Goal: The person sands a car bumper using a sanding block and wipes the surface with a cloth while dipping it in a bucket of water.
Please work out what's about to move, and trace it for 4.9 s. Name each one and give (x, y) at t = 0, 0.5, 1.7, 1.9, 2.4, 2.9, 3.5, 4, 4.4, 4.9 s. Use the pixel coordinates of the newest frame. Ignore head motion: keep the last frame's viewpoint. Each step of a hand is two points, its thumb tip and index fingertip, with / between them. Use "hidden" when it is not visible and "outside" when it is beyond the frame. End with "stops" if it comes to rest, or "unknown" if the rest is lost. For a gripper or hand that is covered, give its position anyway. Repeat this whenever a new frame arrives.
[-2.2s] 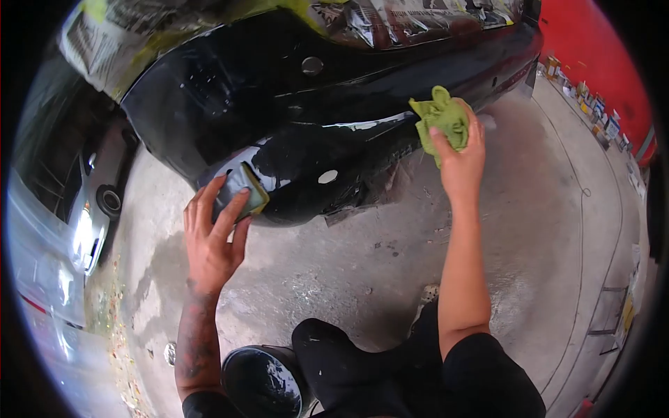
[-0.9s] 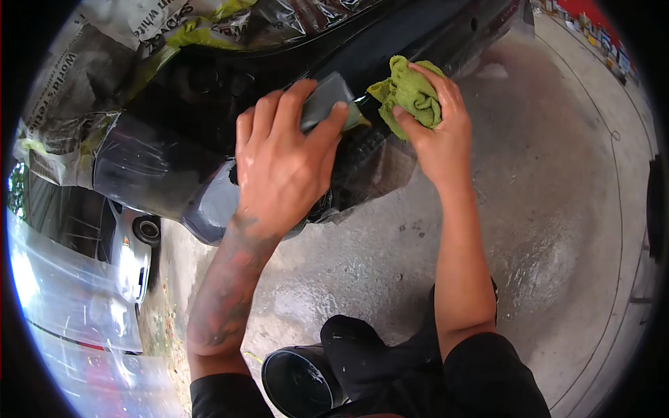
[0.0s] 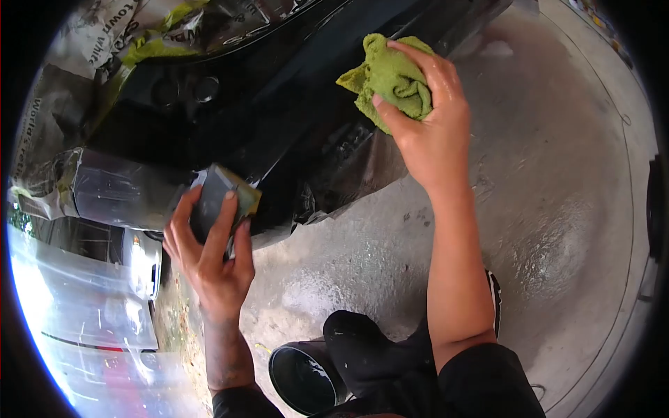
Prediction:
sanding block wrapped in grey sandpaper: (225, 204) (264, 167) (210, 219) (275, 131) (226, 207) (208, 204) (172, 182) (207, 199) (230, 181) (207, 200)
left hand: (239, 227)/(235, 196) (277, 197)/(271, 163) (223, 238)/(213, 210) (281, 167)/(280, 128) (236, 231)/(227, 203) (207, 235)/(205, 206) (172, 209)/(167, 179) (207, 227)/(202, 196) (221, 215)/(220, 181) (204, 230)/(201, 197)

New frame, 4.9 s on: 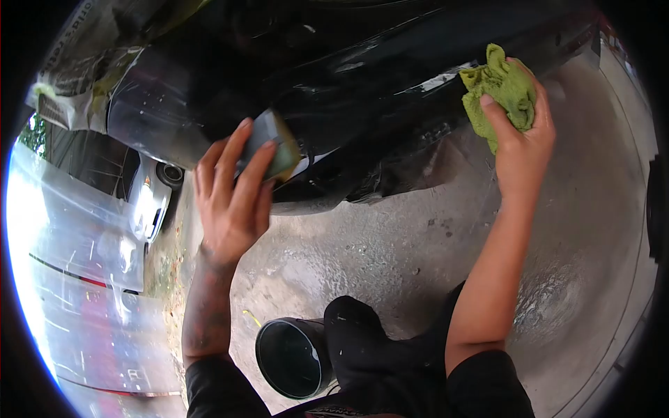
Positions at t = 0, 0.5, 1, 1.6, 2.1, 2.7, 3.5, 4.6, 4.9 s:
sanding block wrapped in grey sandpaper: (270, 148) (429, 98) (292, 182) (465, 95) (259, 191) (329, 126) (266, 155) (237, 156) (242, 264)
green cloth: (499, 95) (497, 92) (501, 95) (512, 89) (504, 96) (503, 99) (484, 102) (354, 123) (183, 141)
left hand: (254, 180)/(267, 142) (412, 138)/(431, 93) (285, 210)/(289, 177) (456, 134)/(466, 95) (268, 216)/(252, 185) (335, 171)/(330, 127) (282, 188)/(262, 155) (241, 180)/(231, 150) (253, 278)/(236, 261)
right hand: (485, 95)/(505, 66) (484, 96)/(506, 66) (488, 95)/(506, 66) (494, 89)/(509, 66) (490, 89)/(509, 65) (489, 94)/(507, 64) (469, 103)/(487, 64) (370, 155)/(328, 100) (196, 138)/(171, 148)

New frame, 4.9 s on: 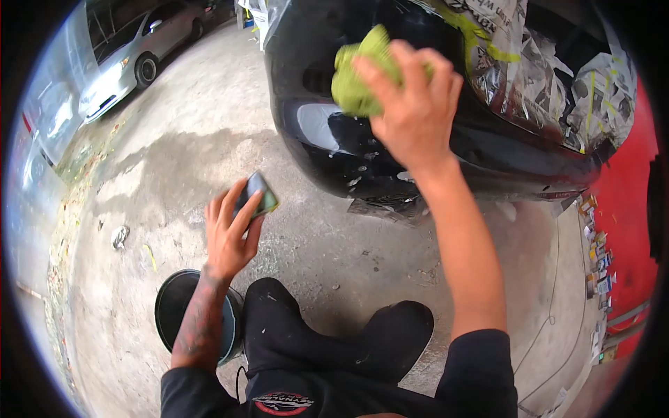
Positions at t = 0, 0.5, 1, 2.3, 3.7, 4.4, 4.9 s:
sanding block wrapped in grey sandpaper: (257, 198) (240, 211) (285, 117) (305, 10) (390, 43) (425, 55) (413, 73)
green cloth: (371, 75) (282, 106) (474, 132) (468, 129) hidden (471, 131) (472, 129)
left hand: (254, 217)/(259, 191) (243, 231)/(240, 205) (293, 129)/(280, 105) (324, 21)/outside (366, 67)/(405, 43) (381, 75)/(437, 55) (366, 82)/(428, 70)
right hand: (379, 84)/(359, 68) (281, 113)/(277, 109) (464, 144)/(477, 113) (464, 136)/(478, 110) unknown

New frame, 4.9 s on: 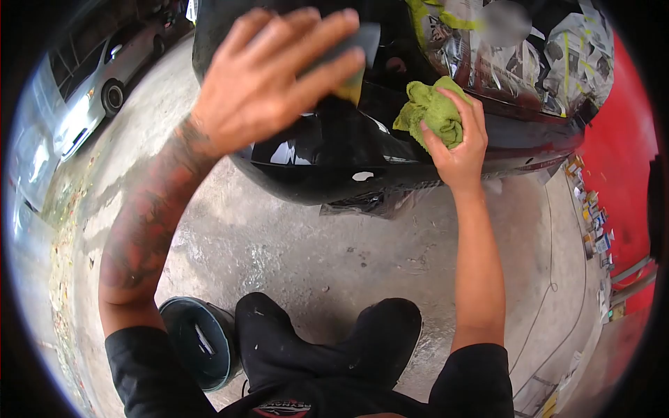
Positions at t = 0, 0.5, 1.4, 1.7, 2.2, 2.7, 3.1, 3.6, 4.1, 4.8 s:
sanding block wrapped in grey sandpaper: (346, 61) (349, 136) (348, 164) (349, 138) (425, 157) (320, 139) (285, 136) (237, 141) (213, 148) (228, 158)
green cloth: (433, 112) (433, 113) (441, 114) (445, 116) (450, 112) (444, 115) stops
left hand: (295, 82)/(359, 53) (323, 164)/(361, 135) (322, 185)/(359, 159) (316, 160)/(358, 132) (398, 181)/(421, 155) (297, 174)/(320, 136) (276, 167)/(284, 131) (238, 163)/(231, 130) (213, 142)/(210, 130) (234, 173)/(217, 148)
right hand: (428, 122)/(442, 90) (426, 129)/(441, 90) (437, 118)/(456, 90) stops

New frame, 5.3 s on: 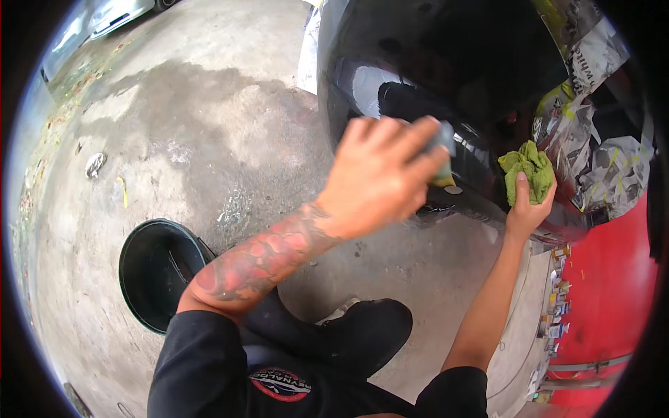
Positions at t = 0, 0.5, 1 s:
sanding block wrapped in grey sandpaper: (437, 154) (387, 96) (396, 115)
left hand: (408, 182)/(443, 152) (369, 120)/(392, 88) (367, 134)/(409, 114)

